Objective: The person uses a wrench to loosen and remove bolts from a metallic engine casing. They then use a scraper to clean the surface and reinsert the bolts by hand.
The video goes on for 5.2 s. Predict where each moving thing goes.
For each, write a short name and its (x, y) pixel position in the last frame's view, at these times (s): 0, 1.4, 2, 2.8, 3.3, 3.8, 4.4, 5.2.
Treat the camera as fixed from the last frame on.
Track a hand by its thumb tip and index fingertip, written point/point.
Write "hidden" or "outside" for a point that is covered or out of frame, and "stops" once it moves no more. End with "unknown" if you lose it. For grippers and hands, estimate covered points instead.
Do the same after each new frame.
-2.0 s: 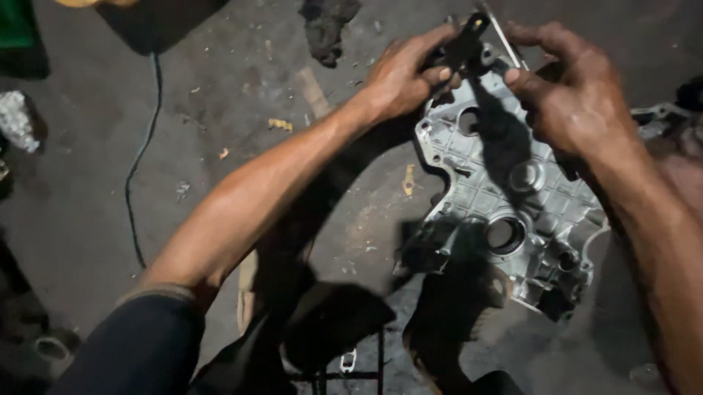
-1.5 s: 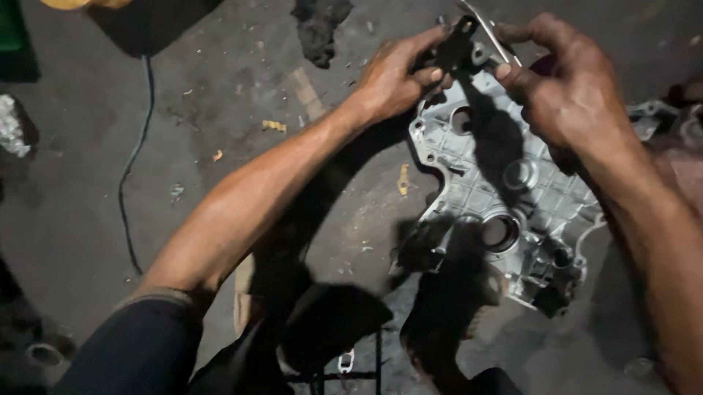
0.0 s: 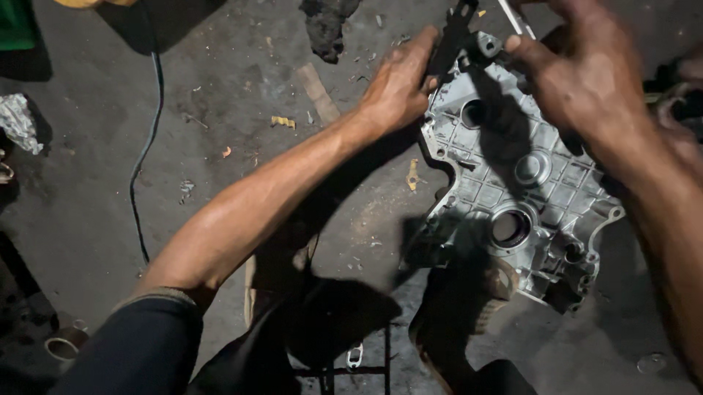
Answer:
silver wrench: (513, 19) hidden (490, 18) (498, 11) (470, 21) (484, 18) (480, 20) (476, 22)
flat black scraper blade: (450, 41) (446, 52) (453, 47) (443, 56) (442, 61) (444, 63) (447, 63) (451, 65)
left hand: (431, 77)/(438, 40) (431, 86)/(439, 32) (437, 81)/(450, 37) (432, 90)/(446, 39) (434, 93)/(444, 49) (434, 93)/(442, 48) (425, 99)/(432, 54) (434, 100)/(439, 50)
right hand: (501, 47)/outside (505, 38)/(508, 10) (513, 28)/(519, 12) (506, 29)/(525, 7) (488, 39)/(489, 20) (509, 31)/(516, 14) (498, 34)/(497, 22) (495, 32)/(498, 19)

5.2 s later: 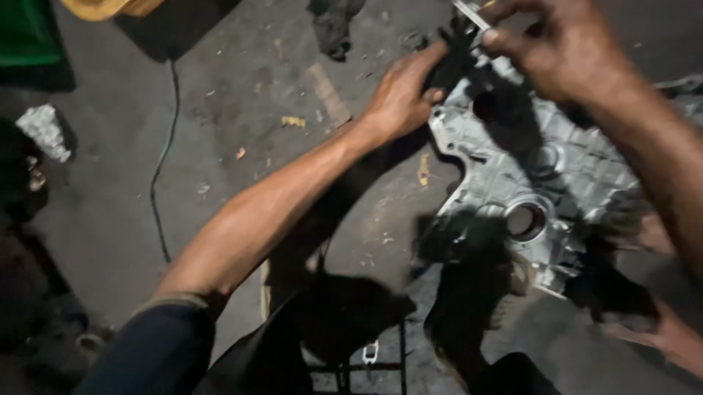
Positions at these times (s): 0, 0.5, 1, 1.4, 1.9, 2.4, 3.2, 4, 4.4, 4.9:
silver wrench: (472, 15) (457, 20) (466, 16) (518, 13) hidden hidden (605, 22) (587, 21) (597, 22) (511, 34)
flat black scraper blade: (451, 59) (443, 64) (449, 63) (450, 65) (456, 65) (415, 30) (470, 32) (453, 37) stops
left hand: (435, 95)/(439, 46) (429, 98)/(432, 49) (438, 96)/(442, 48) (427, 106)/(430, 60) (431, 105)/(432, 59) (417, 77)/(404, 30) (444, 67)/(445, 29) (437, 66)/(433, 31) (441, 71)/(439, 37) (440, 74)/(441, 42)
right hand: (491, 24)/(495, 11) (484, 33)/(487, 17) (507, 22)/(514, 6) (497, 33)/(507, 13) (511, 15)/(520, 19) (615, 12)/(613, 18) (573, 52)/(593, 18) (556, 41)/(560, 30) (554, 43)/(561, 29) (531, 67)/(542, 27)

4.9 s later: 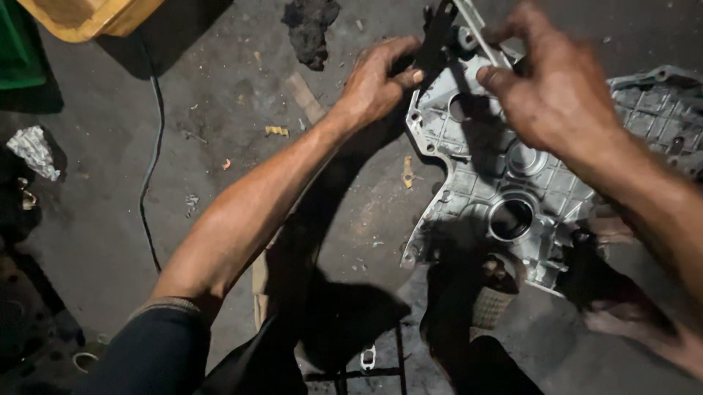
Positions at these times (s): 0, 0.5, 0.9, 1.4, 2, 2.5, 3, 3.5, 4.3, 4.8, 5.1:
silver wrench: (479, 32) (549, 14) (491, 32) (527, 27) (529, 30) (556, 12) (537, 20) (525, 13) (508, 5) hidden hidden
flat black scraper blade: (435, 42) (434, 44) (432, 48) (437, 50) (437, 53) (401, 21) (425, 20) (426, 19) (438, 20) stops
left hand: (421, 75)/(420, 44) (423, 76)/(421, 50) (421, 79)/(419, 52) (416, 87)/(414, 56) (419, 86)/(414, 51) (410, 54)/(402, 38) (429, 43)/(421, 25) (429, 42)/(421, 11) (434, 39)/(427, 9) stops
right hand: (501, 63)/(510, 24) (496, 70)/(497, 42) (508, 65)/(508, 36) (497, 57)/(505, 36) (489, 51)/(500, 35) (547, 37)/(562, 32) (533, 37)/(553, 8) (534, 27)/(553, 11) (513, 20)/(526, 6) unknown

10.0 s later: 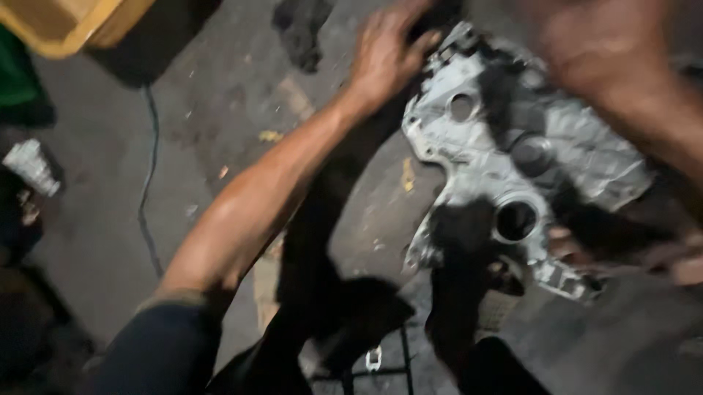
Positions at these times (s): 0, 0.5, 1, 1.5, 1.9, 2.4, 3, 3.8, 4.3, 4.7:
silver wrench: hidden hidden hidden outside hidden hidden hidden (523, 4) hidden hidden
right hand: (489, 14)/outside (501, 28)/(496, 10) (493, 14)/outside (511, 6)/outside (522, 51)/(519, 19) (499, 10)/(509, 2) (513, 15)/(526, 3) (511, 20)/outside (554, 18)/(545, 17) (571, 13)/outside

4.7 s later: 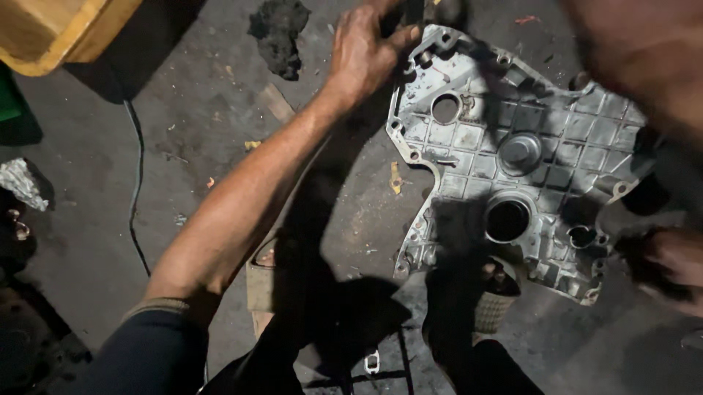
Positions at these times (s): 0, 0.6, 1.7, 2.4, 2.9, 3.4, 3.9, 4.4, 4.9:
silver wrench: hidden hidden hidden hidden (483, 7) (497, 8) (511, 9) (524, 10) outside
flat black scraper blade: (414, 11) (419, 18) (419, 10) (415, 13) (426, 9) (424, 15) (429, 4) stops
left hand: (412, 34)/(399, 15) (417, 41)/(407, 13) (421, 38)/(411, 2) (420, 35)/(407, 4) (425, 30)/(411, 2) (432, 35)/(419, 3) (432, 26)/(420, 8) (436, 21)/outside (432, 25)/outside
right hand: (548, 12)/outside (500, 11)/outside (501, 5)/outside (527, 30)/(523, 3) (498, 34)/outside (517, 39)/(539, 11) (568, 6)/(578, 57) (516, 30)/(534, 18) (522, 41)/outside

